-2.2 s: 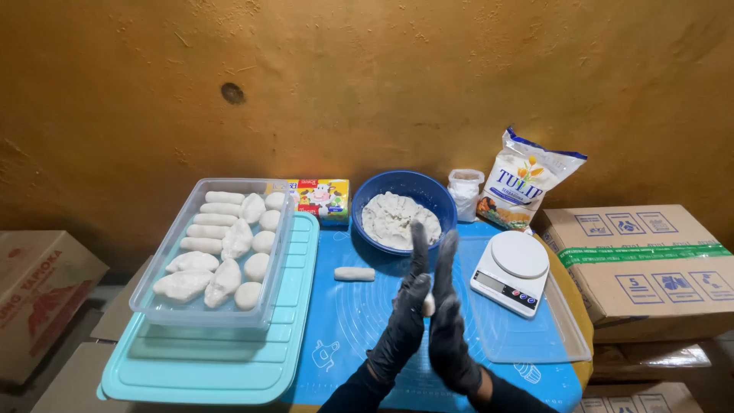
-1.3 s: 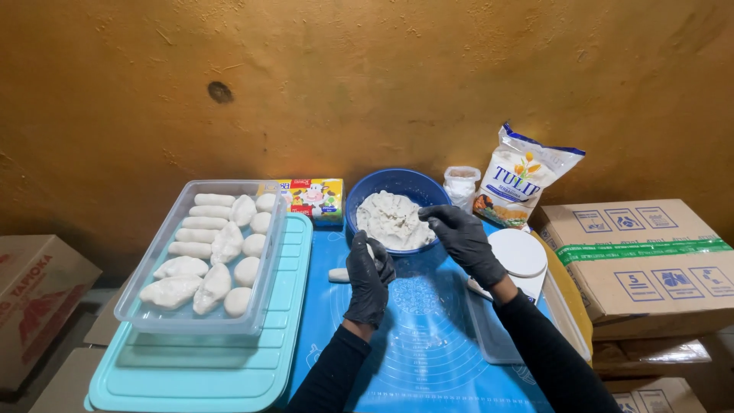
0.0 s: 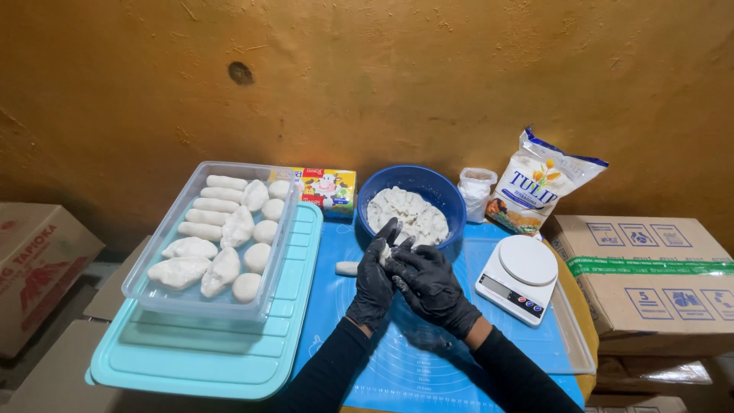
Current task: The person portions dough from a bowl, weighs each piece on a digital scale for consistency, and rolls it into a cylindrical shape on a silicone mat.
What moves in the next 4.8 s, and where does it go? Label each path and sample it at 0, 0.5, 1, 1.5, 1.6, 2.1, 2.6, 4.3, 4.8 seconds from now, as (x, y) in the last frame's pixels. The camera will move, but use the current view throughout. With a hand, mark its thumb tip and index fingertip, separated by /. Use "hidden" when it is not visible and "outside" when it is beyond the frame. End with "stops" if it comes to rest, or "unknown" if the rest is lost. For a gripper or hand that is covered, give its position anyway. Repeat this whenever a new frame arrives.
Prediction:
white dough log: (387, 255) (404, 254) (431, 259) (459, 264) (443, 249) (447, 258) (451, 268) (418, 298) hidden
left hand: (378, 237)/(386, 219) (402, 241)/(420, 224) (418, 256)/(423, 237) (443, 262)/(447, 243) (441, 254)/(434, 233) (448, 265)/(448, 251) (458, 249)/(457, 237) (433, 272)/(433, 237) (438, 294)/(437, 260)
right hand: (396, 277)/(388, 264) (405, 275)/(405, 263) (433, 272)/(424, 246) (467, 250)/(459, 264) (458, 248)/(448, 246) (464, 252)/(447, 249) (456, 242)/(446, 246) (437, 310)/(443, 288) (434, 303)/(449, 262)

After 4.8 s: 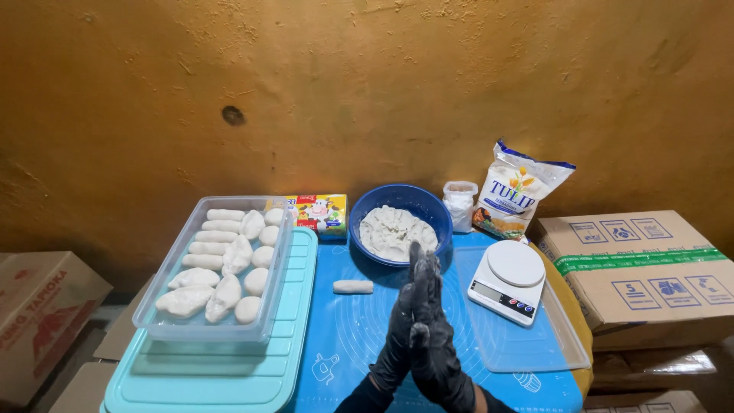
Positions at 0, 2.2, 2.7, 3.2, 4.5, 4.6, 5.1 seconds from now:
white dough log: hidden (437, 292) (434, 287) (426, 272) (415, 329) (414, 327) hidden
left hand: (420, 300)/(418, 270) (427, 283)/(425, 244) (425, 282)/(424, 242) (415, 271)/(411, 235) (421, 356)/(409, 317) (423, 357)/(407, 317) (424, 354)/(417, 317)
right hand: (416, 308)/(428, 269) (441, 306)/(444, 293) (463, 242)/(452, 206) (444, 238)/(441, 213) (412, 333)/(411, 319) (418, 333)/(414, 311) (421, 360)/(416, 323)

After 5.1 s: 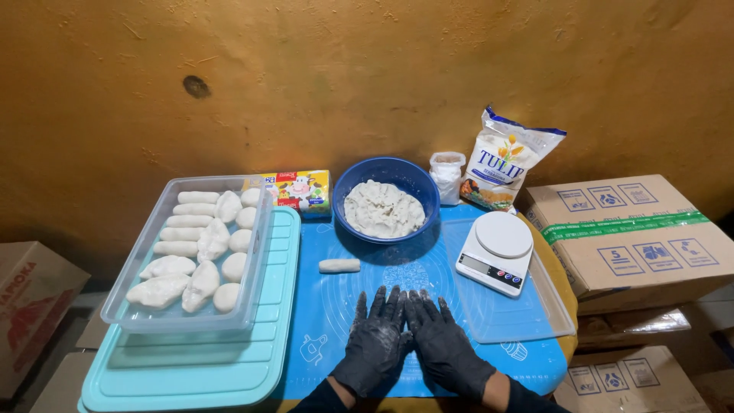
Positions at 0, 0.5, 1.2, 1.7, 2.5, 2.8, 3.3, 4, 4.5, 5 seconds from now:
left hand: (413, 332)/(405, 295) (410, 311)/(403, 277) (409, 312)/(402, 274) (406, 293)/(396, 260) (405, 296)/(397, 262) (413, 343)/(405, 295) (412, 334)/(401, 288) (380, 293)/(381, 274) (399, 288)/(390, 257) (398, 288)/(400, 264)
right hand: (410, 337)/(404, 302) (404, 315)/(402, 281) (403, 312)/(400, 278) (402, 294)/(397, 261) (405, 296)/(398, 263) (414, 329)/(405, 296) (407, 325)/(402, 288) (420, 298)/(416, 257) (403, 292)/(397, 264) (405, 288)/(404, 269)

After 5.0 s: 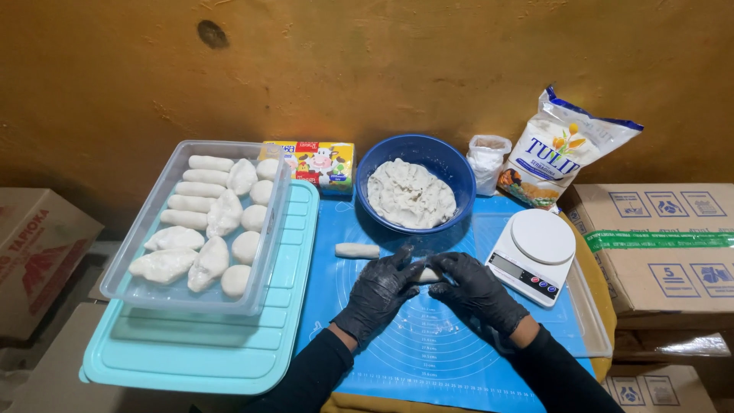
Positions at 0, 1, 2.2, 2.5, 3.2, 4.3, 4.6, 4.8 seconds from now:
left hand: (420, 286)/(424, 260) (422, 280)/(416, 255) (415, 294)/(409, 261) (405, 281)/(397, 242) (418, 279)/(414, 260) (414, 295)/(418, 268) (414, 285)/(412, 251) (426, 286)/(419, 252)
right hand: (426, 285)/(428, 263) (420, 280)/(420, 263) (445, 282)/(431, 269) (450, 270)/(439, 245) (412, 284)/(412, 263) (448, 278)/(433, 270) (445, 274)/(436, 247) (422, 285)/(421, 258)

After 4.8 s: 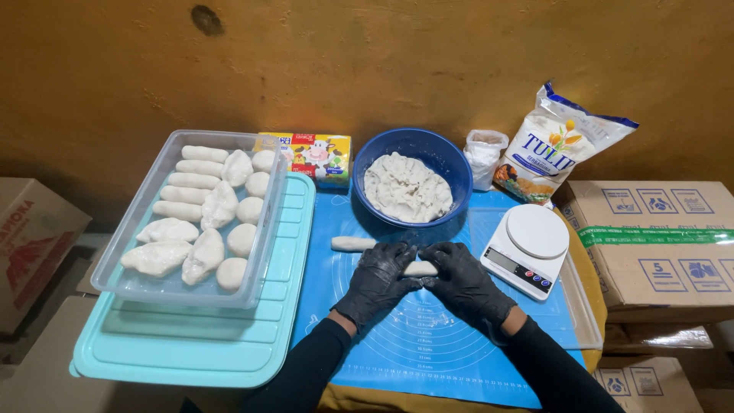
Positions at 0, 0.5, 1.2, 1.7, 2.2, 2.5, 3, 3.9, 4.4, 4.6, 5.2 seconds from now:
white dough log: (419, 268) (422, 268) (417, 269) (416, 268) (413, 267) (413, 268) (414, 269) (413, 270) (413, 266) (391, 259) (349, 259)
left hand: (424, 281)/(417, 247) (422, 278)/(422, 254) (414, 276)/(412, 253) (412, 277)/(409, 251) (415, 276)/(411, 252) (412, 280)/(412, 261) (399, 272)/(391, 245) (324, 228)/(322, 211) (335, 228)/(332, 212) (358, 233)/(354, 217) (328, 231)/(304, 219)
right hand: (420, 281)/(419, 254) (423, 277)/(426, 262) (425, 280)/(425, 258) (424, 281)/(426, 254) (413, 279)/(412, 255) (413, 279)/(412, 259) (428, 277)/(425, 254) (415, 283)/(410, 256) (413, 275)/(410, 262) (387, 264)/(390, 257) (356, 270)/(356, 247)

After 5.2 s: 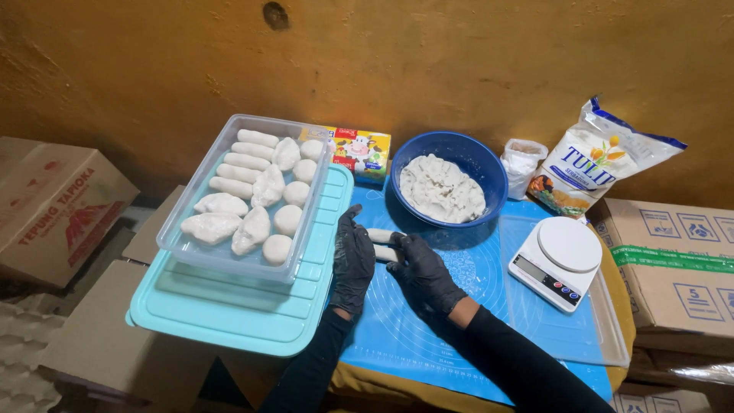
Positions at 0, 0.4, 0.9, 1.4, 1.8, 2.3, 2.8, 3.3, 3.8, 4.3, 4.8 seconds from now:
rough lump of white dough: hidden hidden hidden hidden hidden hidden (468, 180) (487, 170) (491, 191) (460, 227) (457, 226)
left hand: (363, 224)/(341, 210) (371, 223)/(350, 209) (379, 240)/(366, 210) (397, 238)/(403, 216) (453, 238)/(446, 214) (445, 234)/(452, 221) (446, 232)/(452, 225) (452, 230)/(454, 221) (456, 213)/(454, 189) (471, 216)/(465, 206) (466, 220)/(460, 200)
right hand: (389, 263)/(391, 242) (399, 264)/(408, 252) (405, 260)/(412, 255) (439, 241)/(440, 234) (477, 185)/(479, 169) (449, 199)/(461, 174) (460, 185)/(470, 166) (481, 162)/(486, 163) (497, 193)/(497, 176) (464, 243)/(467, 219) (460, 249)/(475, 215)

